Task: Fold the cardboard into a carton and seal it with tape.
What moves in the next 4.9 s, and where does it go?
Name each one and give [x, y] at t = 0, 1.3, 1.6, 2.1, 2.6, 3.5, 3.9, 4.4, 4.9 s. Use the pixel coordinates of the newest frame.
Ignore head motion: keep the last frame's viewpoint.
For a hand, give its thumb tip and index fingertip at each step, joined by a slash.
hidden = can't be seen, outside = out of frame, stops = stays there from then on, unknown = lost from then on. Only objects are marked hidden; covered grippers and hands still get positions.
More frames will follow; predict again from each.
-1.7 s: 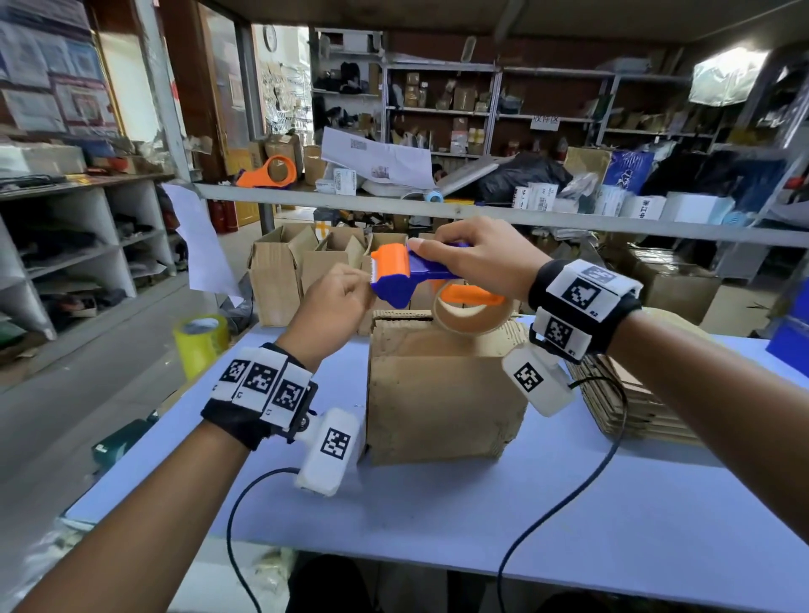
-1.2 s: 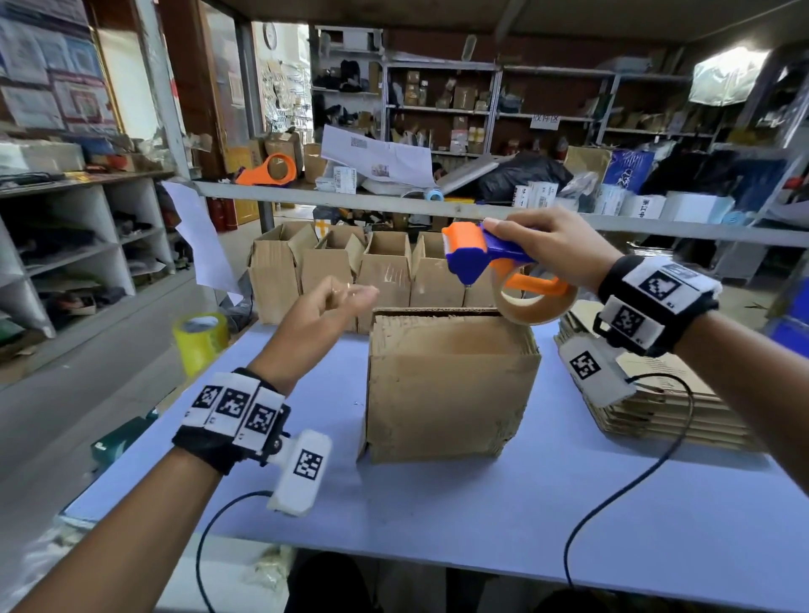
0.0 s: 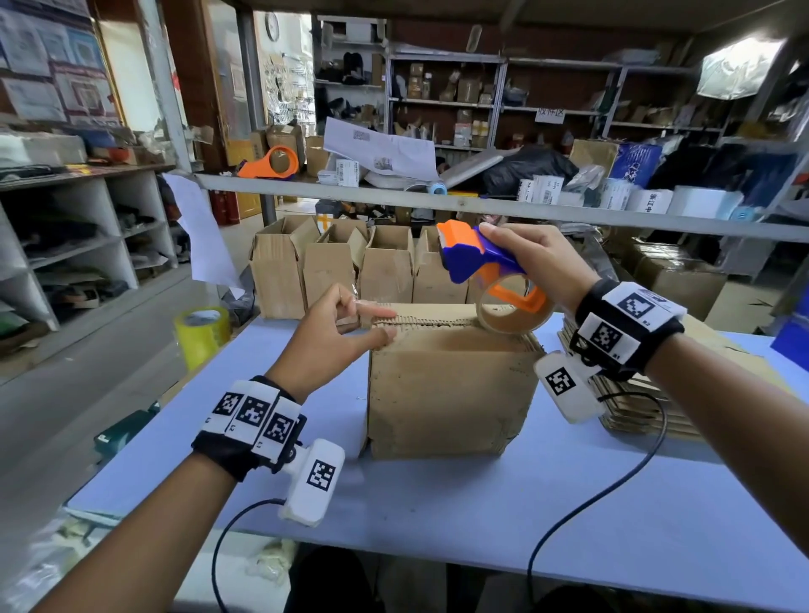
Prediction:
orange and blue tape dispenser: [493, 273] [494, 282] [502, 281] [507, 278] [534, 291] [626, 336] [647, 343] [654, 357] [694, 365]
plain brown cardboard carton: [451, 382] [451, 382] [451, 382] [456, 383] [460, 383] [430, 382] [428, 384] stops
left hand: [387, 324]/[347, 317] [366, 347]/[367, 375] [357, 360]/[359, 373] [382, 306]/[395, 313] [389, 311]/[398, 311] [364, 306]/[376, 307] stops
right hand: [484, 224]/[481, 257] [490, 233]/[485, 263] [490, 232]/[485, 264] [488, 231]/[483, 265] [486, 253]/[509, 277] [580, 303]/[586, 319] [599, 302]/[594, 322] [611, 311]/[610, 332] [636, 318]/[633, 338]

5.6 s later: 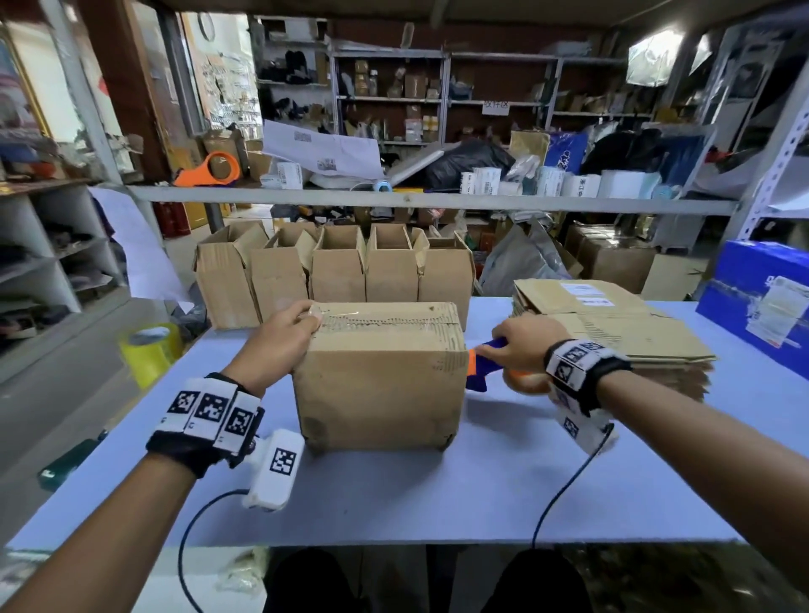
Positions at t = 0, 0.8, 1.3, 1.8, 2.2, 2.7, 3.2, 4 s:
plain brown cardboard carton: [380, 377] [372, 378] [404, 378] [410, 406] [408, 328] [382, 396] [391, 395] [492, 227]
left hand: [316, 310]/[329, 309] [315, 313]/[324, 310] [339, 317]/[360, 316] [345, 345]/[362, 355] [316, 362]/[332, 317] [332, 406]/[379, 347] [349, 389]/[354, 347] [458, 215]/[444, 225]
right hand: [476, 348]/[509, 355] [357, 314]/[362, 308] [459, 305]/[463, 275] [476, 355]/[449, 367] [464, 319]/[483, 285] [413, 420]/[403, 348] [410, 427]/[400, 389] [529, 260]/[579, 163]

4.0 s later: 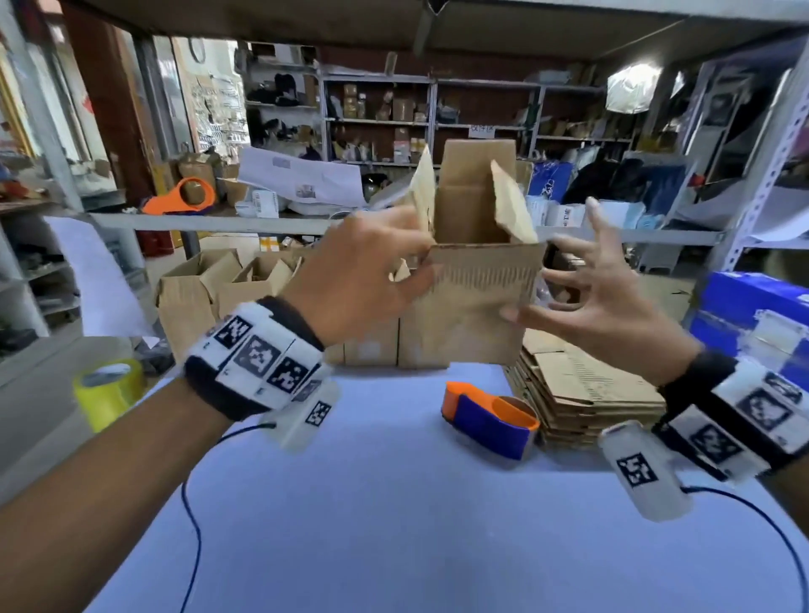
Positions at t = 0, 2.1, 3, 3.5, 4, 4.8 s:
plain brown cardboard carton: [470, 278] [488, 316] [485, 309] stops
cardboard carton with white labels: [588, 367] [588, 367] [588, 367] [634, 355] [665, 271] [361, 428]
left hand: [432, 264]/[418, 273] [471, 309]/[472, 309] [547, 328]/[537, 315] [580, 370]/[577, 341] [577, 318]/[576, 271] [282, 372]/[264, 306]
right hand: [512, 315]/[565, 205] [535, 400]/[528, 385] [596, 327]/[597, 316] [701, 383]/[722, 382] [724, 342]/[772, 312] [421, 384]/[443, 337]

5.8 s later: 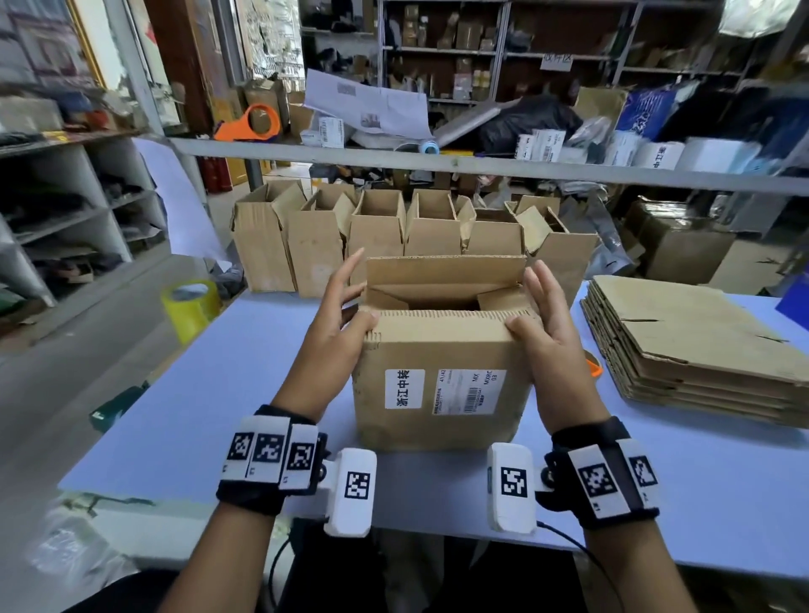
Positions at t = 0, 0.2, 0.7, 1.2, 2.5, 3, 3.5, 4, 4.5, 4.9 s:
orange and blue tape dispenser: [589, 367] [589, 367] [589, 367] [565, 365] [436, 222] [492, 229] [474, 252] [468, 265] [467, 267] [500, 276]
cardboard carton with white labels: [442, 360] [442, 366] [445, 365] [442, 365] [446, 366] [446, 366] [442, 364] [445, 365] [445, 365] [467, 366]
left hand: [373, 309]/[369, 250] [369, 309]/[389, 275] [369, 312]/[392, 300] [369, 310]/[390, 300] [354, 217]/[368, 252] [324, 230]/[342, 274] [372, 314]/[328, 315] [334, 318]/[346, 345] [343, 303]/[349, 319] [391, 299]/[390, 279]
right hand: [511, 319]/[532, 263] [511, 319]/[508, 279] [545, 287]/[530, 295] [537, 341]/[549, 341] [418, 166]/[439, 208] [467, 178]/[488, 213] [454, 204]/[454, 236] [440, 221]/[450, 249] [435, 219]/[452, 252] [460, 238]/[480, 259]

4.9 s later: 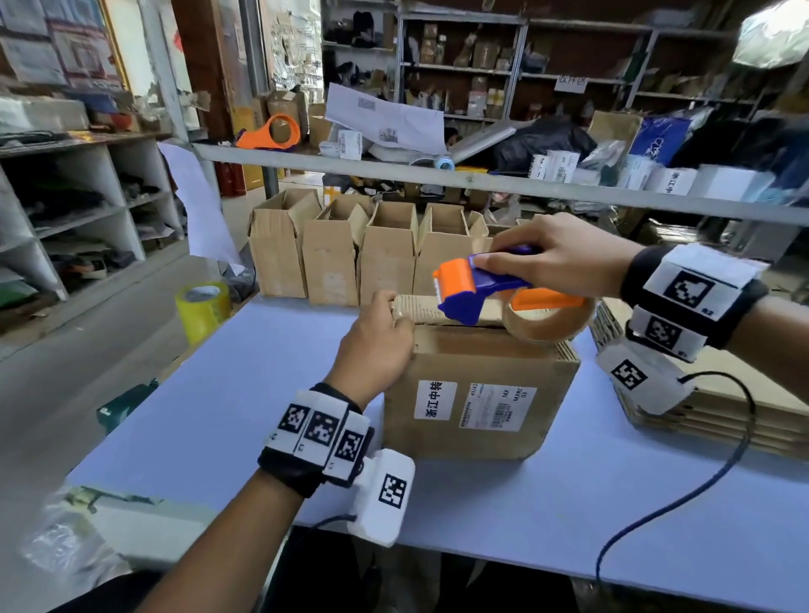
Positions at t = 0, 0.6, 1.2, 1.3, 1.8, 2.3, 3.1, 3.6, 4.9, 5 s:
orange and blue tape dispenser: [512, 293] [617, 351] [567, 377] [562, 388] [570, 389] [581, 392] stops
cardboard carton with white labels: [477, 382] [462, 382] [462, 382] [462, 382] [460, 384] [465, 380] [317, 357] [243, 322] [250, 291] [250, 291]
left hand: [404, 311]/[403, 291] [386, 311]/[392, 293] [390, 310]/[386, 288] [393, 308]/[394, 276] [400, 309]/[409, 283] [399, 321]/[394, 296] [277, 387]/[295, 363] [220, 391]/[228, 353] [546, 346]/[552, 336] [601, 353]/[599, 338]
right hand: [476, 255]/[494, 276] [567, 332]/[589, 334] [549, 360]/[552, 351] [556, 375]/[548, 356] [425, 339]/[405, 300] [549, 329]/[505, 325] [352, 420]/[368, 342] [263, 384]/[287, 321] [635, 355]/[650, 341] [702, 359]/[725, 351]

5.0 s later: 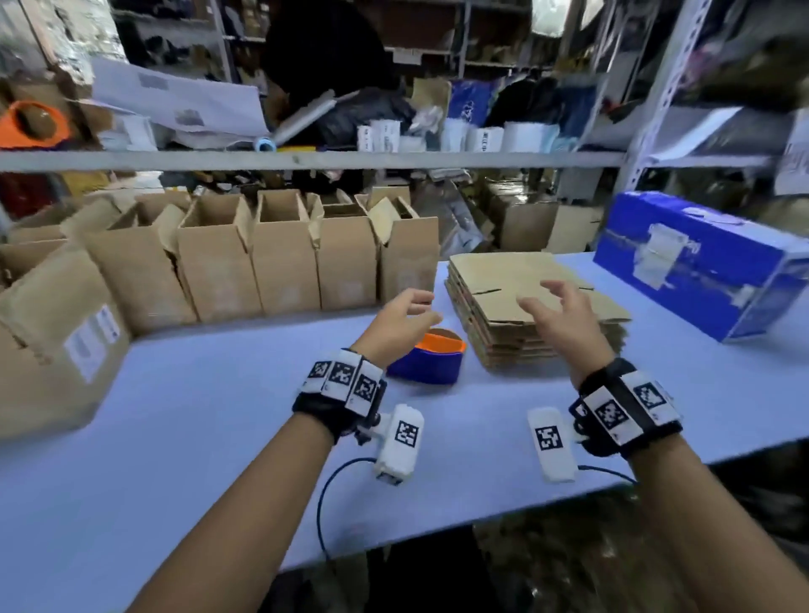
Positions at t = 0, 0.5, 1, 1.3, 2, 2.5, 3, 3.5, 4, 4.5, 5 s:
plain brown cardboard carton: [531, 286] [525, 286] [500, 241] [416, 209] [298, 345] [306, 361] [310, 378] [311, 381] [309, 379] [312, 377] [309, 368]
left hand: [437, 313]/[437, 299] [489, 309]/[488, 318] [450, 268]/[433, 251] [335, 267]/[324, 227] [121, 333]/[43, 272] [87, 310]/[141, 281] [165, 354]/[153, 296] [162, 354]/[186, 321] [166, 359]/[195, 322] stops
right hand: [518, 298]/[536, 285] [591, 307]/[616, 316] [547, 311]/[613, 275] [498, 263]/[590, 212] [345, 294]/[354, 268] [335, 297]/[314, 315] [323, 318]/[321, 271] [329, 321]/[299, 299] [321, 324]/[293, 304] [321, 300]/[301, 296] [392, 352]/[406, 336]

